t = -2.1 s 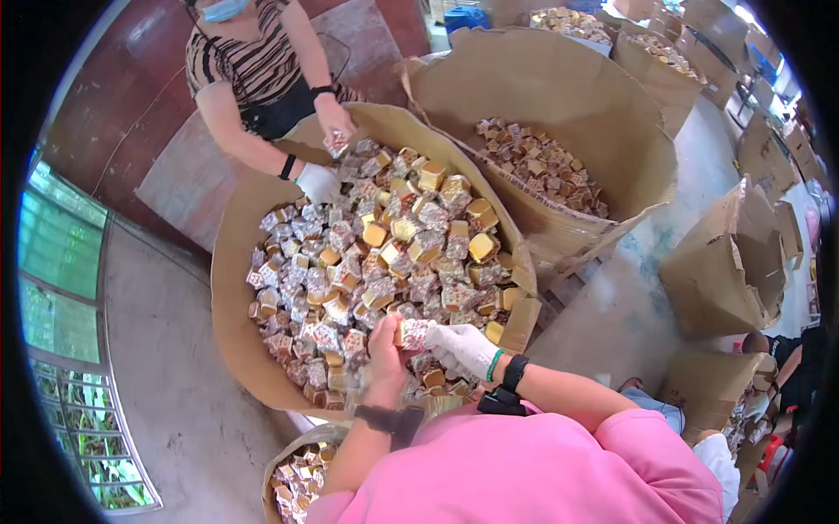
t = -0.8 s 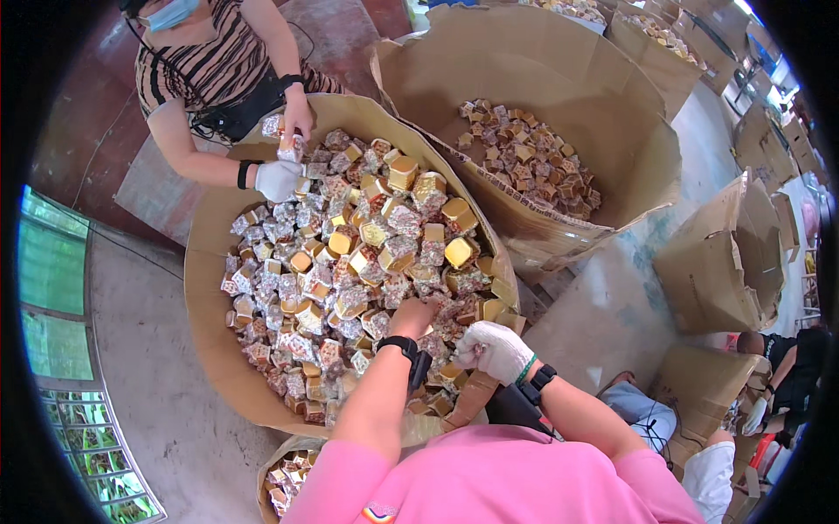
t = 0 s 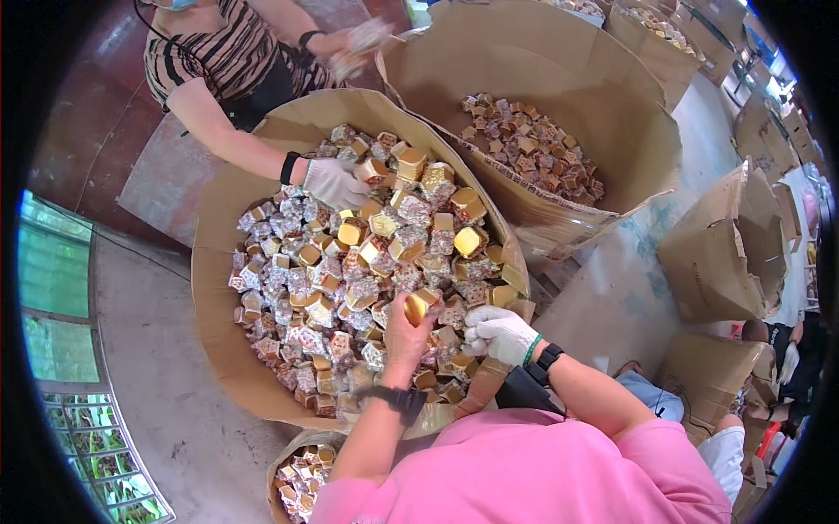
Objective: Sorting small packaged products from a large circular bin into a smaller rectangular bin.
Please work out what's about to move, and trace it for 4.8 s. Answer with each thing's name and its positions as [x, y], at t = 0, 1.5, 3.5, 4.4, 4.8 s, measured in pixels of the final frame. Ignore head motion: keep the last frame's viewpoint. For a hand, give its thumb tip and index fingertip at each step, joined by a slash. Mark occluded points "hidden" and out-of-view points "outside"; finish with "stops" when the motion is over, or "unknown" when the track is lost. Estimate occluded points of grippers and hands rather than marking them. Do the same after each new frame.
gold and white house ornament: hidden [429, 380] [413, 309] hidden hidden
gold and white house ornament: [421, 307] [419, 333] [402, 261] hidden hidden
left hand: [427, 313]/[407, 296] [406, 331]/[419, 322] [380, 262]/[405, 263] [426, 268]/[422, 273] [419, 316]/[407, 297]
right hand: [478, 327]/[471, 321] [447, 300]/[452, 329] [461, 334]/[464, 332] [462, 345]/[465, 343] [456, 309]/[458, 314]

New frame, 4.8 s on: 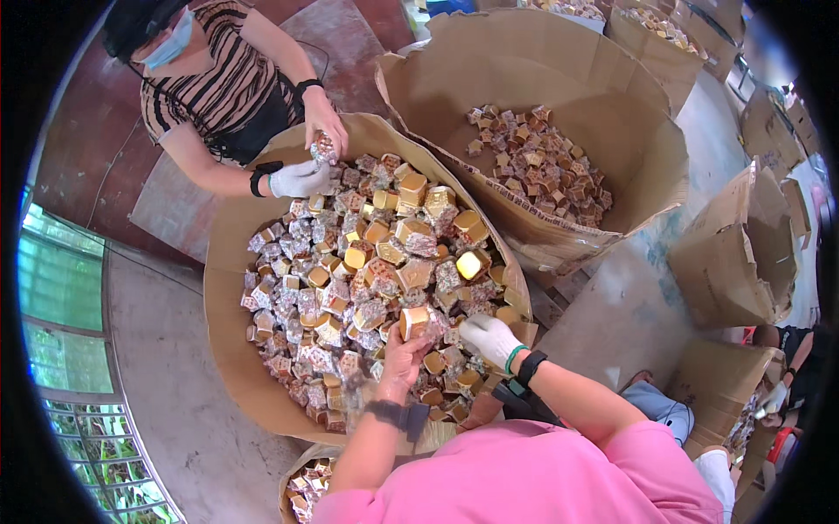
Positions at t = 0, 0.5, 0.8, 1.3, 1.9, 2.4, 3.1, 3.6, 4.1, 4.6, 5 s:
gold and white house ornament: [416, 322] [415, 351] [414, 361] [411, 364] [418, 353] [421, 326] [409, 294] [406, 289] [406, 301] [409, 339] [411, 374]
left hand: [425, 337]/[413, 318] [418, 372]/[398, 331] [391, 345]/[405, 343] [385, 344]/[395, 346] [396, 331]/[404, 332] [401, 304]/[400, 299] [410, 266]/[405, 273] [398, 261]/[390, 275] [408, 268]/[406, 278] [400, 340]/[394, 326] [404, 339]/[401, 313]
right hand: [460, 331]/[463, 335] [441, 353]/[442, 337] [434, 366]/[437, 352] [422, 358]/[433, 383] [442, 344]/[446, 368] [480, 339]/[474, 335] [451, 341]/[448, 340] [450, 338]/[451, 340] [454, 338]/[456, 341] [451, 337]/[462, 338] [469, 347]/[471, 349]

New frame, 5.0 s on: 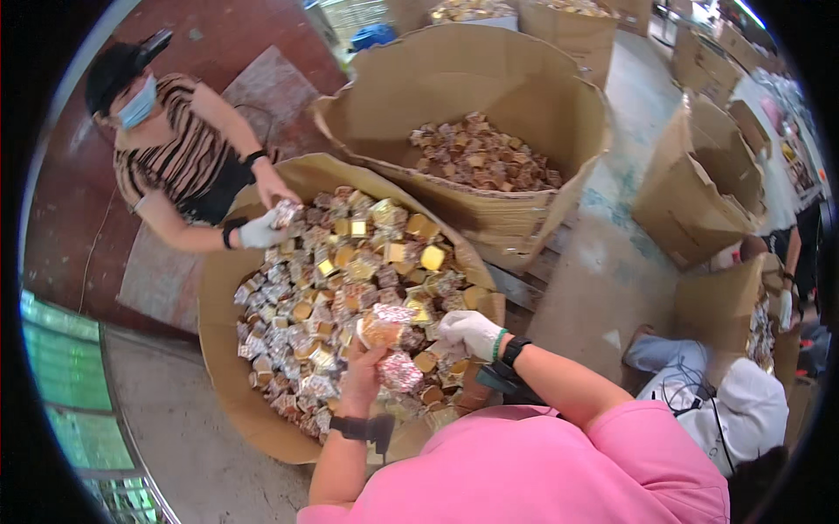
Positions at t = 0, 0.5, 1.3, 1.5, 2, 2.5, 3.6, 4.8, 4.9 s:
gold and white house ornament: [400, 373] [393, 398] [400, 393] [400, 362] hidden hidden hidden hidden hidden
gold and white house ornament: [384, 327] [381, 344] [389, 342] [373, 342] hidden hidden hidden hidden hidden
gold and white house ornament: hidden hidden hidden hidden hidden [420, 284] [393, 365] [404, 344] [404, 353]
left hand: [384, 342]/[376, 320] [383, 363]/[360, 333] [368, 352]/[393, 353] [367, 340]/[385, 335] [430, 275]/[419, 250] [413, 285]/[402, 282] [369, 357]/[375, 357] [393, 313]/[390, 302] [393, 321]/[391, 307]
right hand: [445, 333]/[447, 335] [397, 329]/[412, 345] [418, 304]/[418, 305] [443, 338]/[438, 337] [441, 342]/[443, 344] [441, 341]/[447, 349] [399, 350]/[414, 368] [441, 332]/[437, 337] [443, 329]/[439, 334]

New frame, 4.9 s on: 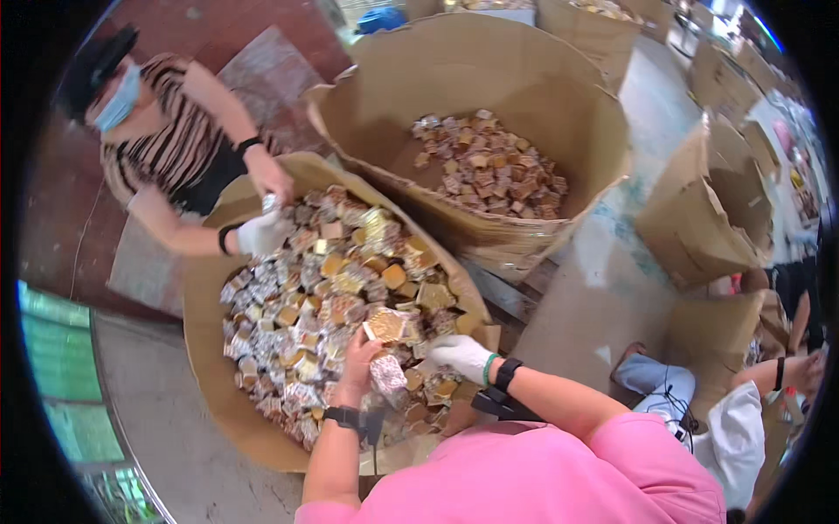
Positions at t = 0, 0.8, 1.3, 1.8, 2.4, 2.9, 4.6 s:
gold and white house ornament: [388, 375] [390, 442] [378, 406] [507, 178] hidden hidden hidden
gold and white house ornament: [385, 325] [384, 391] [356, 380] [459, 129] hidden hidden hidden
gold and white house ornament: hidden hidden hidden hidden [404, 280] [384, 377] [356, 334]
left hand: [377, 342]/[376, 326] [391, 404]/[378, 380] [343, 383]/[372, 382] [389, 255]/[385, 243] [419, 288]/[398, 266] [386, 395]/[367, 366] [342, 311]/[346, 314]
right hand: [429, 355]/[424, 357] [398, 380]/[417, 393] [421, 330]/[427, 342] [425, 355]/[429, 366] [424, 372]/[422, 375] [415, 349]/[419, 369] [448, 365]/[436, 361]

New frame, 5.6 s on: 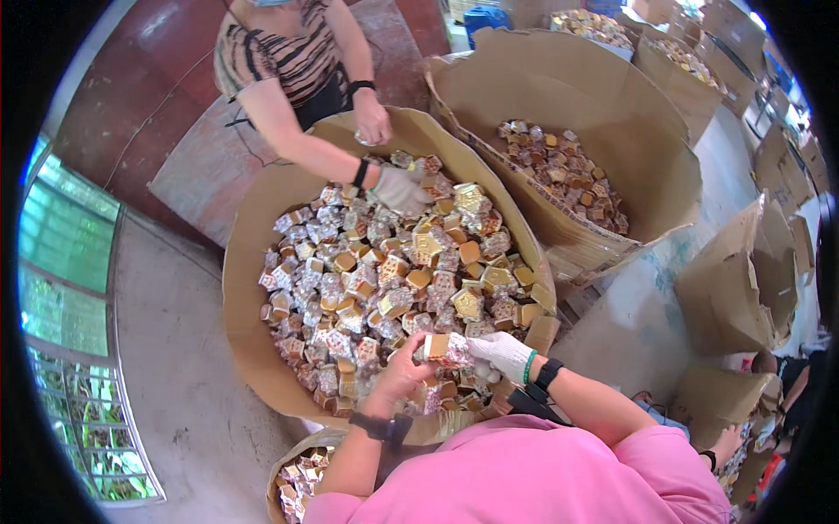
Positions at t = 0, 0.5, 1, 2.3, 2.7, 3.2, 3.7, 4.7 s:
gold and white house ornament: [428, 355] [436, 392] [512, 260] hidden hidden hidden hidden hidden
gold and white house ornament: [444, 347] [435, 340] [503, 199] hidden hidden hidden hidden hidden
gold and white house ornament: hidden hidden hidden [466, 309] [457, 354] [430, 347] [433, 362] [439, 390]
left hand: [443, 364]/[433, 333] [419, 352]/[434, 344] [456, 225]/[483, 228] [476, 326]/[453, 289] [460, 371]/[444, 336] [416, 338]/[424, 337] [459, 307]/[451, 281] [440, 360]/[431, 336]
right hand: [467, 341]/[472, 363] [471, 320]/[474, 339] [485, 359]/[476, 348] [492, 336]/[484, 345] [465, 351]/[471, 357] [458, 335]/[462, 353] [495, 335]/[491, 338] [477, 323]/[484, 342]

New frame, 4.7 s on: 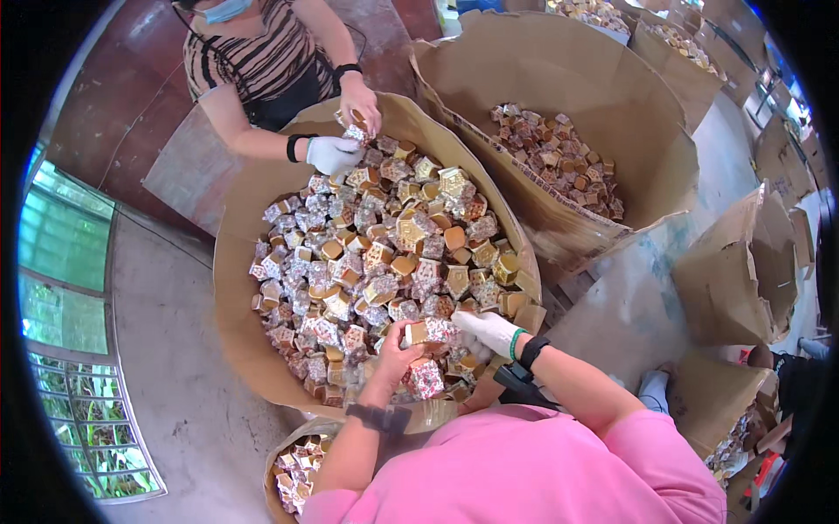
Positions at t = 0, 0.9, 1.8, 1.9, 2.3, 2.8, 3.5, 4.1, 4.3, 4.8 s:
gold and white house ornament: hidden hidden hidden hidden [461, 330] [428, 342] [419, 331] [423, 333] stops
left hand: [425, 348]/[416, 324] [411, 335]/[431, 335] [469, 312]/[456, 309] [467, 319]/[452, 305] [470, 336]/[455, 320] [419, 338]/[420, 323] [400, 327]/[414, 320] [495, 298]/[498, 291] [500, 301]/[502, 297] [434, 289]/[430, 285]
right hand: [460, 312]/[468, 331] [468, 294]/[479, 321] [466, 364]/[466, 364] [466, 363]/[466, 363] [466, 361]/[468, 361] [465, 317]/[468, 335] [451, 315]/[454, 338] [483, 351]/[484, 349] [480, 354]/[482, 353] [474, 336]/[478, 338]

